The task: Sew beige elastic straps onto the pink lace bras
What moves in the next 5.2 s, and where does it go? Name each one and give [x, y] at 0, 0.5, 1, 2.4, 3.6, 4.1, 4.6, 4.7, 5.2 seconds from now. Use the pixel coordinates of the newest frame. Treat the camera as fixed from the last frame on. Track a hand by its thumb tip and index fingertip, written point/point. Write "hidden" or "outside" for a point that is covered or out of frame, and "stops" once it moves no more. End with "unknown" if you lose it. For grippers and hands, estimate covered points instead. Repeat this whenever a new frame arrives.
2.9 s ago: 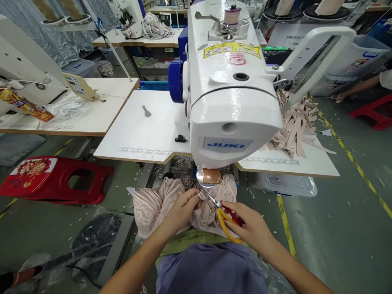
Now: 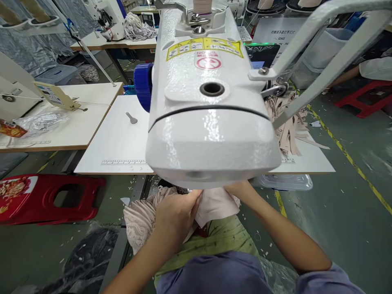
pink lace bra: [216, 206] [216, 205] [216, 206] [213, 199] [224, 214] [228, 220] [233, 228] [230, 226] [216, 235]
beige elastic strap: hidden hidden hidden hidden hidden hidden hidden [274, 132] [239, 213]

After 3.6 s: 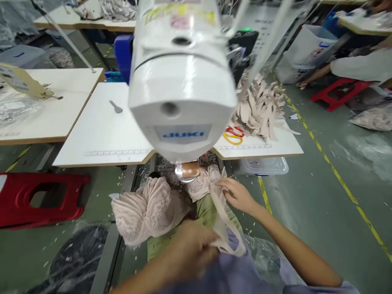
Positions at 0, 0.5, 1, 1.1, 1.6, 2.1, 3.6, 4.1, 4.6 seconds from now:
pink lace bra: [211, 196] [215, 201] [219, 206] [216, 205] [203, 211] [203, 217] [197, 202] stops
beige elastic strap: hidden hidden hidden [254, 119] [222, 190] [206, 195] hidden hidden hidden

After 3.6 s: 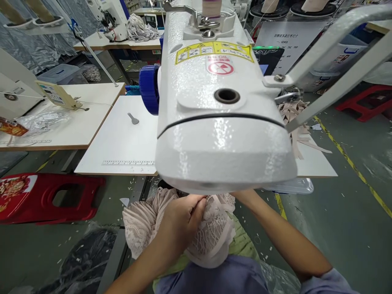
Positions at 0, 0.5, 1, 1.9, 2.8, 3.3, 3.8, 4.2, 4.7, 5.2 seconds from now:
pink lace bra: [211, 229] [212, 230] [211, 230] [209, 218] [219, 211] [220, 213] [219, 213] [209, 213] stops
left hand: [203, 199]/[210, 199] [202, 199]/[209, 199] [201, 198]/[208, 200] [191, 203]/[195, 198] [212, 211]/[208, 191] [208, 207]/[208, 190] [201, 207]/[200, 193] [185, 193]/[184, 183] [188, 198]/[179, 188] [186, 196]/[176, 187]

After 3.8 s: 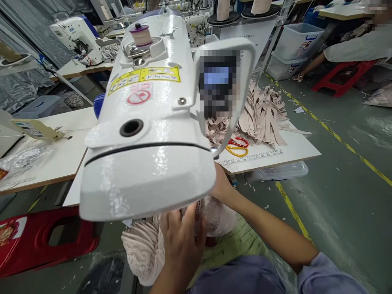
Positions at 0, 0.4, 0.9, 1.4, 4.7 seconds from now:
pink lace bra: [216, 217] [206, 219] [204, 217] [204, 217] [215, 240]
left hand: [197, 215]/[193, 201] [179, 204]/[178, 193] [181, 209]/[172, 200] [180, 207]/[170, 200] [206, 260]/[210, 215]
right hand: [195, 173]/[192, 172] [206, 191]/[207, 189] [200, 197]/[203, 192] [194, 197]/[199, 190] [202, 240]/[201, 242]

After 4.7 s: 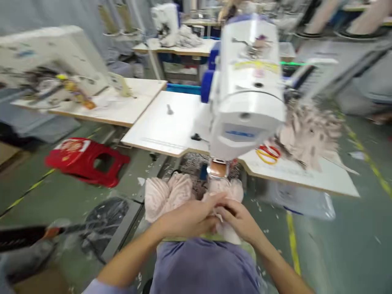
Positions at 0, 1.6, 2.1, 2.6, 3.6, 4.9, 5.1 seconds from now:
pink lace bra: [223, 211] [227, 196] [231, 194] [223, 196] [220, 200] [223, 199] [224, 198]
right hand: [213, 206]/[208, 209] [217, 200]/[213, 202] [216, 217]/[214, 210] [232, 208]/[227, 206] [229, 220]/[225, 221] [227, 218]/[226, 219] [227, 215]/[225, 217]

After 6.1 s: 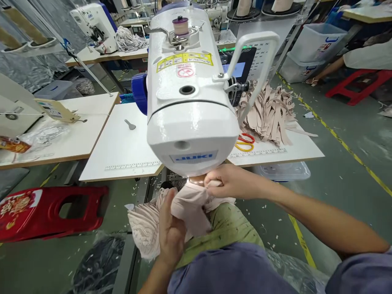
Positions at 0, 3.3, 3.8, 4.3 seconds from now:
pink lace bra: [196, 206] [207, 197] [201, 195] [204, 203]
beige elastic strap: [214, 184] hidden hidden [213, 173]
left hand: [180, 228]/[176, 190] [196, 201]/[193, 181] [194, 200]/[190, 182] [221, 230]/[206, 201]
right hand: [211, 191]/[213, 195] [197, 161]/[192, 157] [197, 161]/[194, 154] [213, 194]/[212, 195]

